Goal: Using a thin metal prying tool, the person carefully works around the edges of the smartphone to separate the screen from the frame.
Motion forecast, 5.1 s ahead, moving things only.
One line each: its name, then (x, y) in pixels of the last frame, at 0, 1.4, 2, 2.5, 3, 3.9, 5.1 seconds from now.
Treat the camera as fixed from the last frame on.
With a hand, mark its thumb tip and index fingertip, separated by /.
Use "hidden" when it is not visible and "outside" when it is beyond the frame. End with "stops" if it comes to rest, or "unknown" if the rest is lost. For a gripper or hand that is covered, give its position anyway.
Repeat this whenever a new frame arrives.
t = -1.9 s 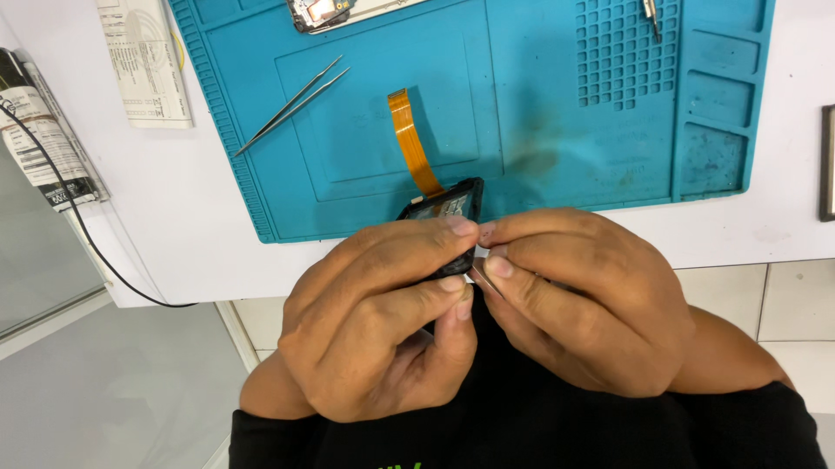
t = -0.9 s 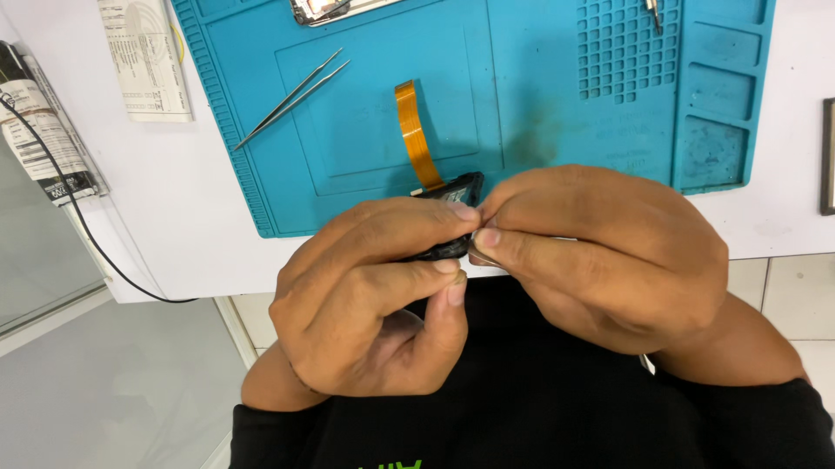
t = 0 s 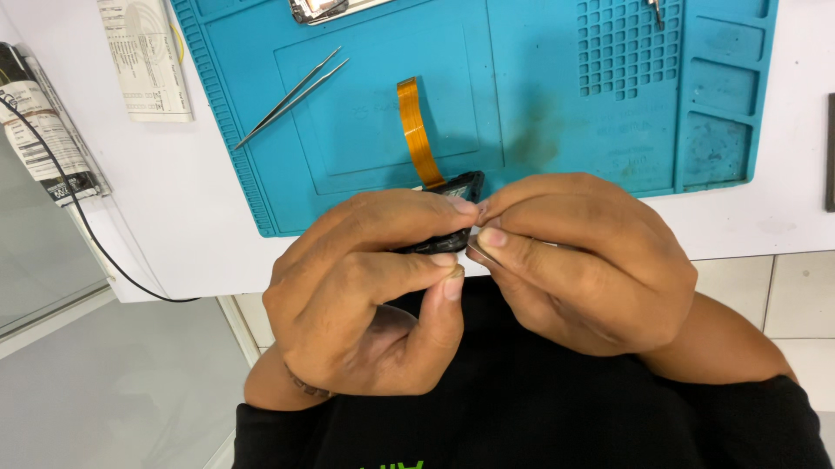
black phone screen assembly with orange ribbon cable: (438, 219) (380, 237) (358, 242) (351, 245) (355, 254) (348, 272) (360, 259)
thin metal prying pick: (480, 248) (472, 248) (471, 248) (519, 261) (454, 280) (439, 303) hidden
left hand: (452, 271)/(444, 277) (403, 275)/(391, 275) (348, 282)/(362, 269) (330, 290)/(357, 271) (335, 278)/(363, 280) (319, 297)/(358, 306) (339, 283)/(367, 294)
right hand: (480, 245)/(490, 241) (482, 259)/(475, 242) (479, 239)/(478, 244) (527, 228)/(512, 252) (475, 258)/(459, 268) (458, 270)/(434, 286) unknown

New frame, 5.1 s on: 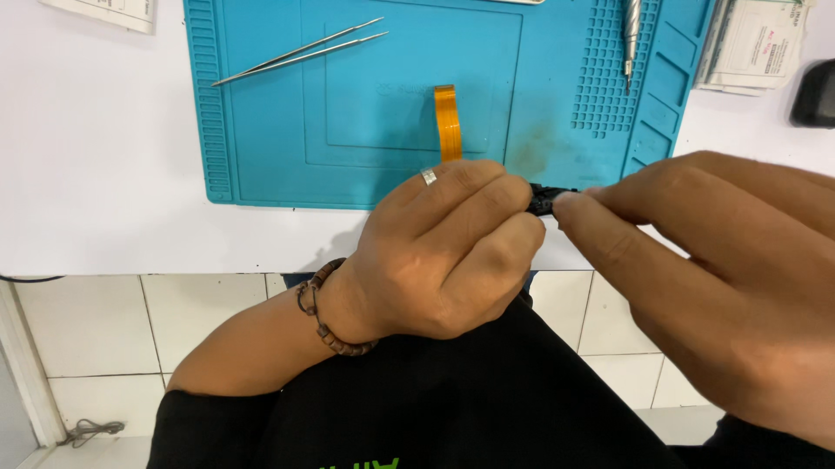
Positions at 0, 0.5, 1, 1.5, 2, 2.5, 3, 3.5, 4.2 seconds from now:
black phone screen assembly with orange ribbon cable: (535, 199) (535, 171) (542, 177) (539, 192) (541, 206) (546, 203) (560, 198) (564, 189) (548, 190)
thin metal prying pick: hidden hidden hidden (571, 203) (573, 228) (586, 230) (590, 224) (595, 210) (586, 200)
blue silicone repair mat: (450, 36) (450, 36) (450, 36) (450, 36) (450, 36) (450, 36) (450, 36) (450, 36) (459, 58)
left hand: (504, 222)/(521, 237) (508, 192)/(533, 194) (510, 197)/(537, 203) (502, 206)/(537, 211) (530, 248)/(546, 243) (544, 250)/(551, 245) (566, 247)/(550, 244) (560, 227)/(543, 226) (551, 210)/(540, 214)

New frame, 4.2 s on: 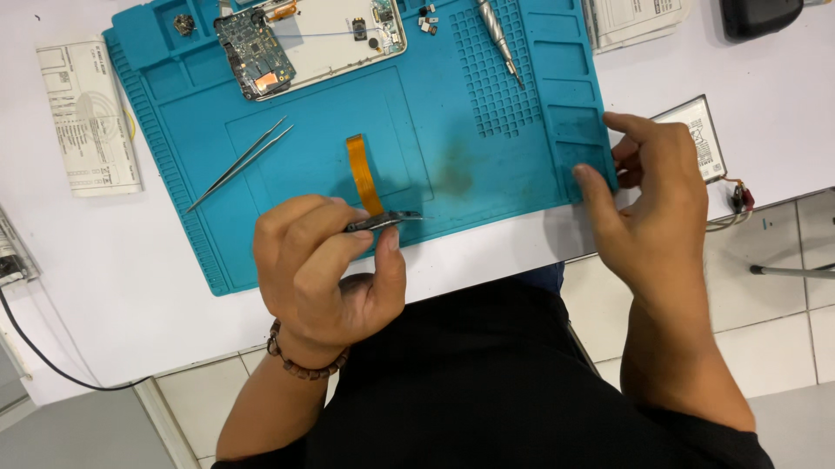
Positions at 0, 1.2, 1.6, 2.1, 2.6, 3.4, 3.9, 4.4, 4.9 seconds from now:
black phone screen assembly with orange ribbon cable: (370, 223) (393, 217) (375, 223) (368, 227) (371, 228) (368, 238) (370, 238) (362, 243) (366, 248)
thin metal prying pick: (412, 219) (441, 185) (429, 205) (392, 234) (399, 231) (396, 243) (388, 243) (368, 248) (357, 253)
translucent plastic Pozi card: hidden hidden hidden hidden (528, 222) (492, 237) (461, 268) (478, 301) (455, 322)
left hand: (388, 236)/(362, 247) (400, 196)/(374, 195) (393, 216)/(372, 208) (387, 236)/(367, 241) (389, 251)/(371, 254) (388, 262)/(372, 263) (388, 271)/(373, 271) (380, 274)/(369, 282) (385, 278)/(358, 291)
right hand: (585, 175)/(607, 126) (569, 156)/(560, 124) (527, 73)/(533, 41) (551, 138)/(573, 101) (516, 276)/(537, 241) (472, 242)/(453, 234) (443, 260)/(453, 262) (453, 277)/(449, 271) (437, 294)/(433, 287)

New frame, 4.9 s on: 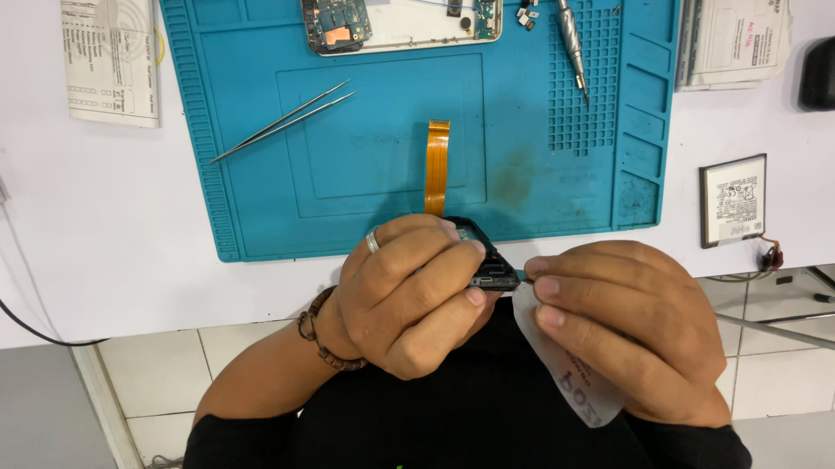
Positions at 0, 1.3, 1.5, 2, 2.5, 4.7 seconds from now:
black phone screen assembly with orange ribbon cable: (476, 258) (498, 241) (505, 234) (520, 234) (514, 240) (394, 148)
thin metal prying pick: (523, 275) (546, 259) (563, 253) (589, 155) (639, 146) hidden
translucent plastic Pozi card: (569, 357) (564, 321) (558, 313) (572, 328) (583, 339) (505, 56)
left hand: (488, 294)/(466, 306) (499, 289)/(501, 281) (494, 281)/(491, 270) (510, 281)/(505, 280) (512, 290)/(503, 288) (428, 85)/(432, 81)
right hand: (545, 322)/(546, 315) (537, 328)/(544, 280) (533, 281)/(557, 265) (579, 158)/(577, 159) (575, 321)/(556, 295) (465, 73)/(483, 78)

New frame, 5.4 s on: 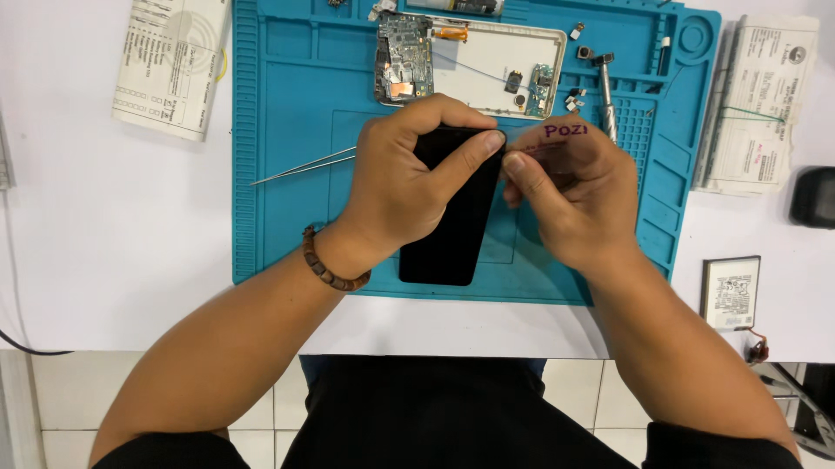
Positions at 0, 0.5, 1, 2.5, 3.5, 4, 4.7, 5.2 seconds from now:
black phone screen assembly with orange ribbon cable: (447, 208) (465, 197) (460, 199) (469, 214) (460, 218) stops
translucent plastic Pozi card: (555, 143) (578, 132) (569, 136) (560, 159) (558, 176) stops
left hand: (498, 145)/(497, 140) (516, 132)/(515, 129) (508, 134)/(506, 133) (510, 150)/(505, 141) (511, 158)/(508, 148) (510, 160)/(505, 151) (489, 172)/(487, 94) (483, 175)/(523, 143)
right hand: (512, 161)/(514, 161) (531, 146)/(538, 145) (523, 153)/(527, 156) (519, 182)/(524, 186) (511, 193)/(516, 196) (509, 195)/(514, 197) (514, 196)/(518, 199) (515, 192)/(513, 194)

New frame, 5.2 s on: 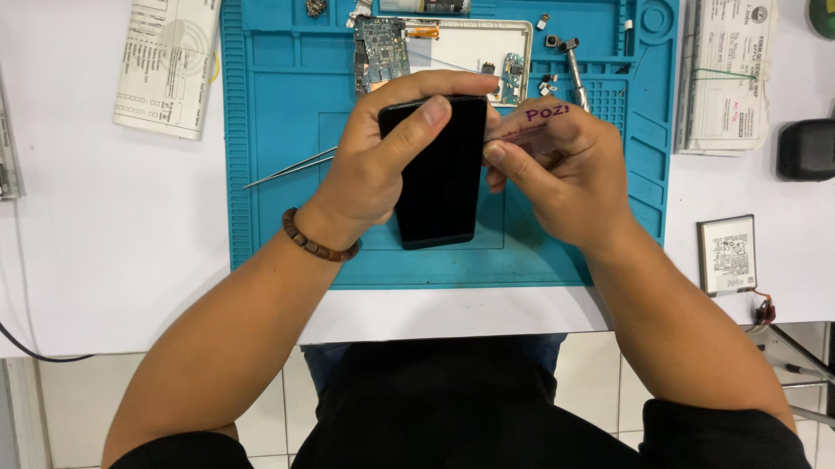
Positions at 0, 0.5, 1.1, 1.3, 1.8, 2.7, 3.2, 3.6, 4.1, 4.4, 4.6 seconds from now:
translucent plastic Pozi card: (535, 128) (534, 135) (539, 142) (538, 145) (534, 144) (531, 154) (526, 136) (525, 142) (530, 154) (526, 146) (523, 142)
left hand: (453, 119)/(490, 91) (474, 131)/(492, 104) (480, 135)/(499, 110) (482, 137)/(501, 112) (476, 135)/(497, 110) (477, 139)/(497, 118) (470, 137)/(490, 112) (470, 136)/(490, 111) (473, 136)/(492, 112) (472, 135)/(493, 110) (469, 140)/(486, 115)
right hand: (492, 151)/(492, 154) (491, 159)/(497, 162) (494, 167)/(497, 172) (497, 163)/(503, 179) (492, 166)/(501, 187) (499, 180)/(504, 190) (503, 171)/(502, 177) (494, 172)/(494, 187) (496, 176)/(506, 193) (483, 170)/(494, 185) (493, 158)/(505, 199)

